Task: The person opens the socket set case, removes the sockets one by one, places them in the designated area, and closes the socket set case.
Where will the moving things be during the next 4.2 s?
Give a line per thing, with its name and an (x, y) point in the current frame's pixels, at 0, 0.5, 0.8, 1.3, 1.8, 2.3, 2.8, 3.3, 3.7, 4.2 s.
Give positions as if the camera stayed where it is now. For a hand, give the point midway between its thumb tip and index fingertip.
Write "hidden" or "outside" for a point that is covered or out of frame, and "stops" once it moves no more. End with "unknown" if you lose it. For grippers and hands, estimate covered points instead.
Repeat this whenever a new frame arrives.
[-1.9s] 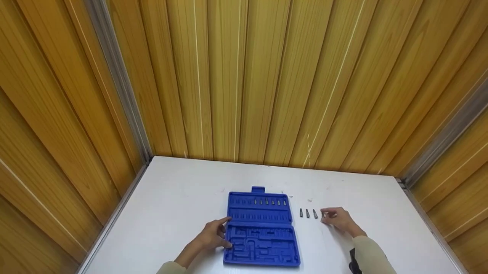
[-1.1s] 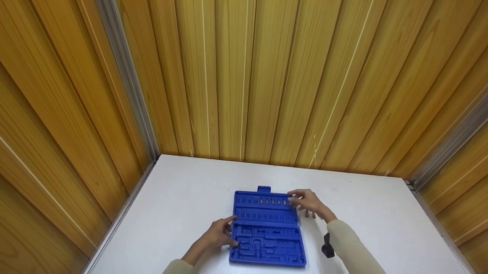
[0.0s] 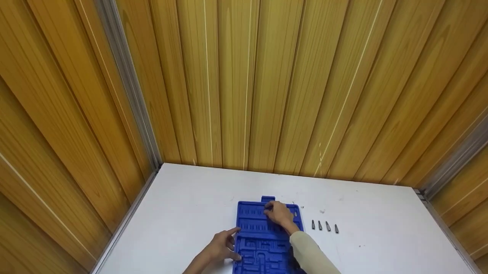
small metal bit socket: hidden (266, 212) (266, 211) (278, 207) (304, 205) (325, 207) (334, 218) (342, 225) (345, 230) (344, 231)
right hand: (269, 212) (269, 212) (270, 215) (283, 207) (307, 207) (328, 212) (337, 220) (346, 227) (348, 233) (345, 226)

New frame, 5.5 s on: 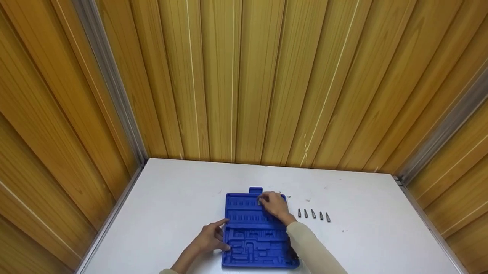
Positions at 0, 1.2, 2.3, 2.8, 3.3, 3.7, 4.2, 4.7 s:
small metal bit socket: (260, 202) (260, 201) (304, 192) (325, 199) (332, 206) (335, 213) (335, 218) (332, 218)
right hand: (264, 202) (263, 204) (307, 193) (326, 202) (335, 209) (338, 216) stops

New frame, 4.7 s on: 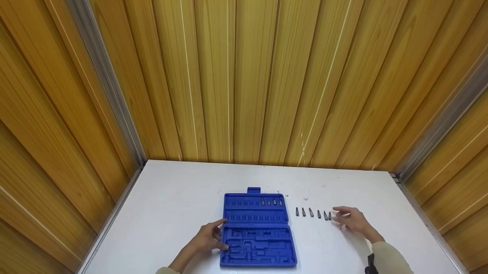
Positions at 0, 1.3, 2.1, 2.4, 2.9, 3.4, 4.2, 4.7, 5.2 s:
small metal bit socket: (263, 202) (264, 200) (264, 200) (263, 199) (263, 201) (268, 198) (313, 195) (337, 204) (337, 215)
right hand: (337, 216) (267, 202) (267, 202) (267, 202) (267, 204) (272, 198) (315, 198) (339, 207) (341, 218)

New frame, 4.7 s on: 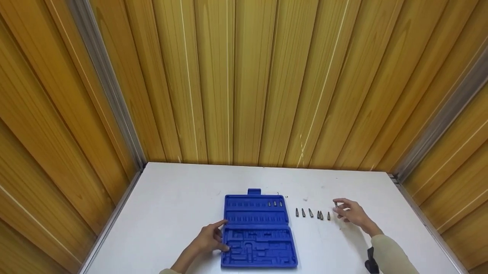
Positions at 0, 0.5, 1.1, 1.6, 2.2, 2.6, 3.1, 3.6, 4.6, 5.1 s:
small metal bit socket: (336, 205) (337, 216) stops
small metal bit socket: (269, 204) (269, 204) (269, 204) (269, 204) (270, 202) (270, 201) (270, 199) (314, 189) (342, 209) (342, 215)
right hand: (338, 208) (340, 218) (340, 212) (305, 200) (273, 204) (274, 204) (275, 202) (317, 191) (346, 211) (345, 217)

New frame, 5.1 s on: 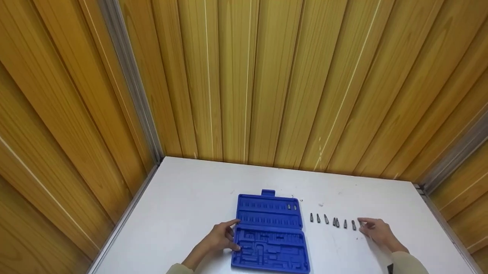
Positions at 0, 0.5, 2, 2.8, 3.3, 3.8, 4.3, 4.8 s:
small metal bit socket: (289, 207) (289, 207) (290, 204) (293, 201) (326, 199) (366, 206) (374, 214) (374, 221)
right hand: (363, 226) (363, 219) (294, 207) (298, 205) (329, 200) (369, 207) (377, 215) (377, 223)

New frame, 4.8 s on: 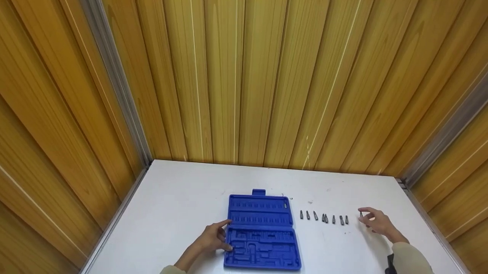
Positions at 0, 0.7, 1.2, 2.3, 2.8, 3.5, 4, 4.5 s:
small metal bit socket: (361, 215) (354, 220) hidden (349, 220) stops
small metal bit socket: (285, 205) (285, 205) (285, 205) (287, 203) (287, 202) (287, 202) (302, 195) (336, 198)
right hand: (363, 217) (358, 220) (318, 201) (290, 205) (290, 206) (289, 206) (306, 198) (338, 198)

